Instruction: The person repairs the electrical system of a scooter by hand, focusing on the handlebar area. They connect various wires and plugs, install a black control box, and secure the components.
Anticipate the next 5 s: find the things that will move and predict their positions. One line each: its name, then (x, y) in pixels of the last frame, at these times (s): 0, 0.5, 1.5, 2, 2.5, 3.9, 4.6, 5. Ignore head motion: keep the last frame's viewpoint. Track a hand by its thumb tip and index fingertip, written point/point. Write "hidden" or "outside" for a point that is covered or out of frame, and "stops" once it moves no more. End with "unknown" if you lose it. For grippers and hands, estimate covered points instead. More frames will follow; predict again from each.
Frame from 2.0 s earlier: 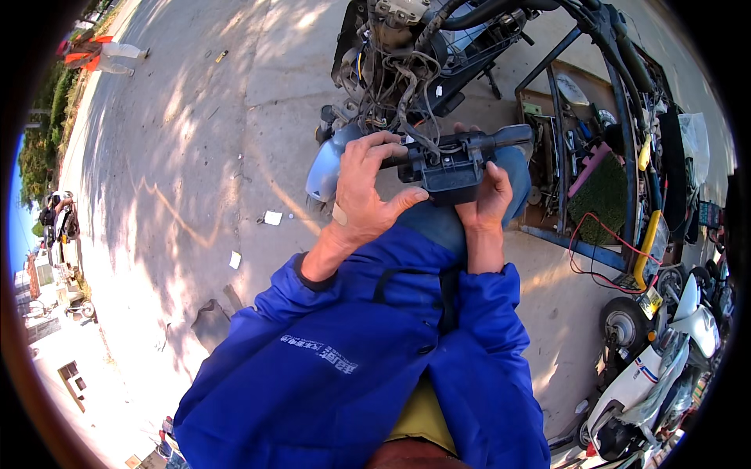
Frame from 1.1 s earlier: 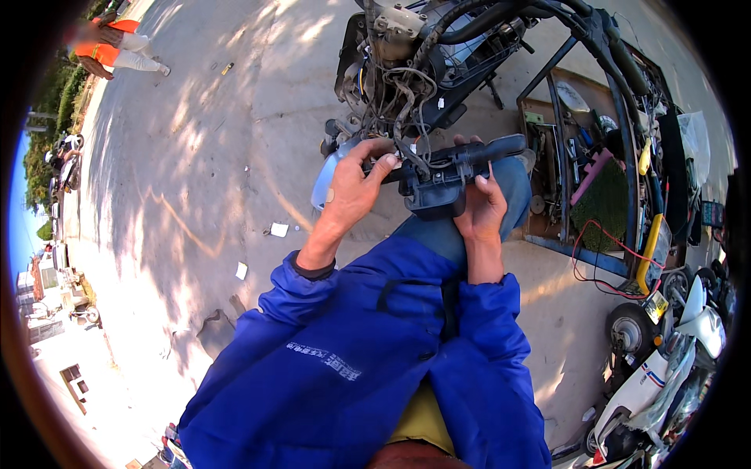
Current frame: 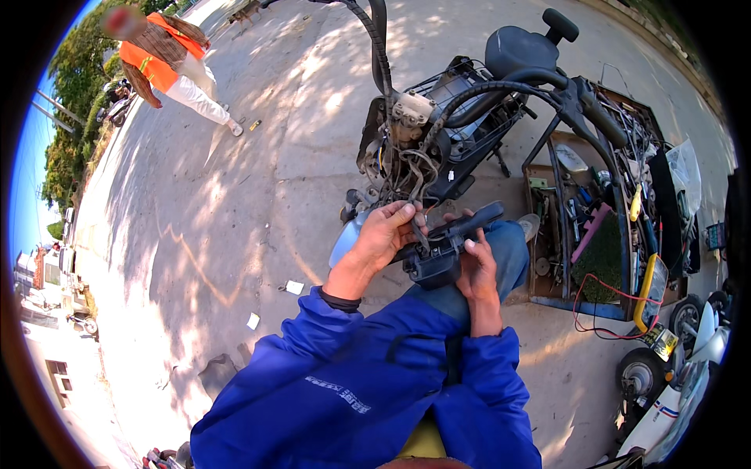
black scooter display unit with side light bars: (437, 253) (438, 254) (435, 252) (433, 253) (460, 250) (487, 247) stops
dusty grey-black wiring cable: (417, 225) (410, 212) (417, 218) (410, 220) (422, 218) (437, 200) stops
left hand: (413, 206)/(421, 208) (422, 179)/(427, 184) (412, 184)/(407, 182) (410, 184)/(409, 191) (413, 203)/(424, 200) (421, 205)/(422, 193) (406, 196)/(403, 186) (390, 172)/(383, 173)
right hand: (469, 244)/(467, 212) (476, 242)/(471, 216) (469, 243)/(469, 214) (465, 243)/(467, 215) (494, 232)/(467, 220) (510, 227)/(472, 213) stops

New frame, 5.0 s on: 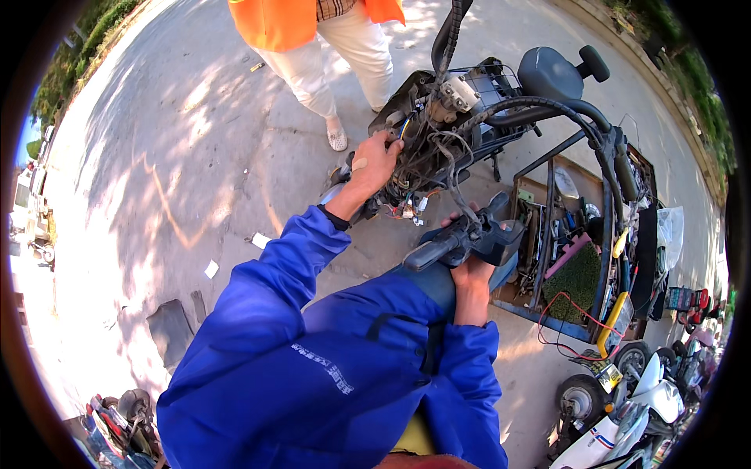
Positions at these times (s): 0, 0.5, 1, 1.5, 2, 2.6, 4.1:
left hand: (399, 144)/(391, 143) (405, 152)/(397, 141) (431, 160)/(431, 134) (424, 153)/(427, 137) (426, 150)/(424, 140) (420, 150)/(420, 139) (404, 207)/(394, 205)

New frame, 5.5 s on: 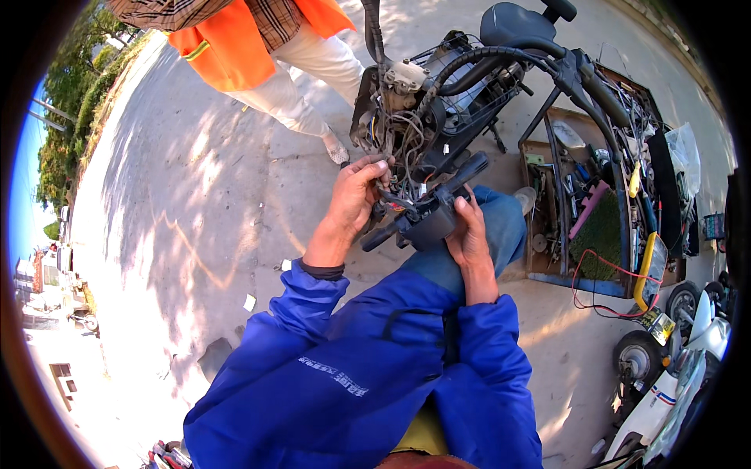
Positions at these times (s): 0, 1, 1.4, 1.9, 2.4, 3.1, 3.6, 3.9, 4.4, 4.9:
black scooter display unit with side light bars: (429, 216) (460, 220) (475, 219) (479, 219) (480, 218) (430, 208) (427, 198) (430, 190) (430, 198) (407, 214)
dusty grey-black wiring cable: (385, 188) (411, 174) (428, 163) (439, 165) (439, 161) (385, 166) (391, 155) (395, 158) (396, 158) (399, 150)
left hand: (382, 161)/(392, 159) (409, 149)/(421, 154) (418, 151)/(433, 147) (430, 146)/(437, 155) (420, 137)/(441, 149) (387, 142)/(403, 142) (395, 141)/(403, 144) (393, 135)/(404, 138) (407, 151)/(405, 151) (400, 164)/(398, 150)
right hand: (459, 198)/(454, 180) (484, 191)/(451, 178) (491, 189)/(449, 177) (484, 187)/(438, 180) (485, 185)/(438, 179) (469, 191)/(441, 188) (475, 202)/(450, 198) (478, 203)/(458, 197) (476, 211)/(462, 201) (461, 220)/(449, 206)

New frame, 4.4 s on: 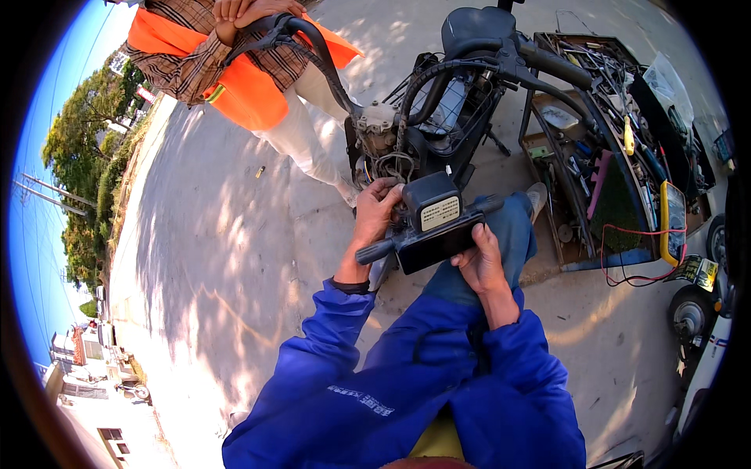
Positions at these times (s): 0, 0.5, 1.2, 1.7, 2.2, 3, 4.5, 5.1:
black scooter display unit with side light bars: (433, 223) (416, 243) (419, 226) (406, 229) (422, 216) (404, 232) (453, 206) (455, 202)
dusty grey-black wiring cable: (394, 193) (394, 186) (389, 179) (393, 175) (377, 187) hidden (410, 186) (409, 188)
left hand: (402, 185)/(403, 185) (399, 199)/(394, 186) (401, 188)/(399, 170) (397, 183)/(399, 168) (388, 193)/(388, 179) (365, 220)/(369, 193) (402, 173)/(416, 173) (401, 180)/(403, 180)
right hand: (478, 223)/(464, 217) (466, 235)/(454, 224) (466, 211)/(447, 211) (455, 213)/(439, 210) (472, 204)/(449, 207) (451, 218)/(441, 212) (485, 196)/(465, 212) (490, 196)/(457, 208)

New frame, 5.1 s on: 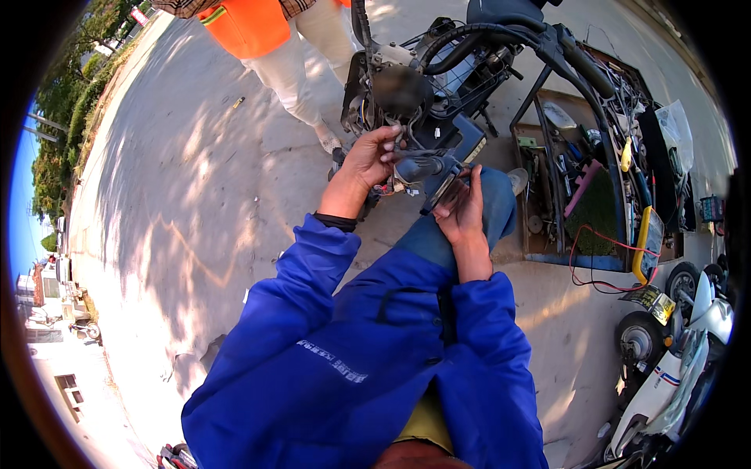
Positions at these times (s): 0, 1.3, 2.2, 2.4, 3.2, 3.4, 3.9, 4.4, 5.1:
black scooter display unit with side light bars: (448, 162) (448, 171) (434, 198) (447, 197) (449, 198) (451, 197) (458, 197) (449, 199) (443, 194)
dusty grey-black wiring cable: (401, 137) (403, 148) (405, 154) (406, 155) (420, 151) (422, 151) (427, 156) (413, 160) (403, 161)
left hand: (395, 128)/(397, 129) (389, 132)/(400, 129) (400, 149)/(402, 142) (414, 169)/(417, 156) (433, 170)/(437, 158) (435, 169)/(439, 167) (434, 164)/(444, 168) (401, 143)/(417, 144) (399, 156)/(397, 139)
right hand: (484, 165)/(449, 168) (479, 177)/(451, 169) (468, 176)/(439, 163) (468, 171)/(439, 165) (461, 174)/(439, 170) (467, 169)/(435, 169) stops

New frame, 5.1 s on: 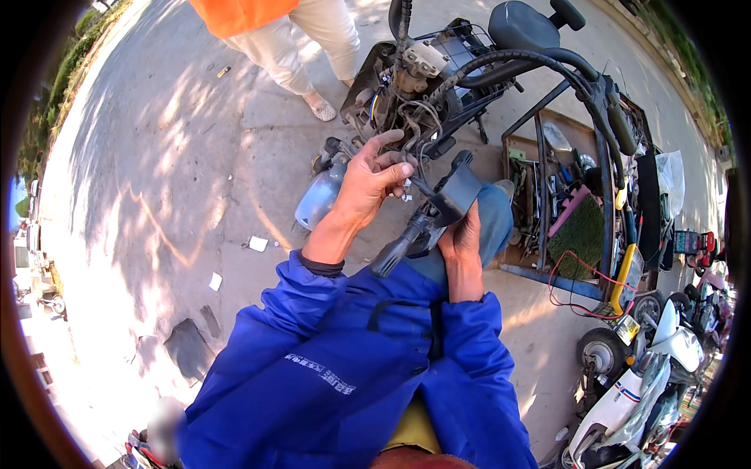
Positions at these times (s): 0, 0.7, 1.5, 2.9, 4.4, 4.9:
black scooter display unit with side light bars: (442, 206) (417, 180) (414, 196) (415, 199) (420, 205) (457, 210)
dusty grey-black wiring cable: (411, 169) (375, 170) (379, 150) hidden (392, 135) (401, 142)
left hand: (409, 165)/(406, 143) (380, 154)/(383, 144) (385, 154)/(389, 146) (394, 156)/(401, 157) (395, 133)/(402, 130) (395, 144)/(403, 137)
right hand: (475, 189)/(454, 177) (454, 188)/(457, 173) (456, 197)/(450, 178) (468, 197)/(456, 179) (470, 190)/(444, 176) (496, 198)/(474, 177)

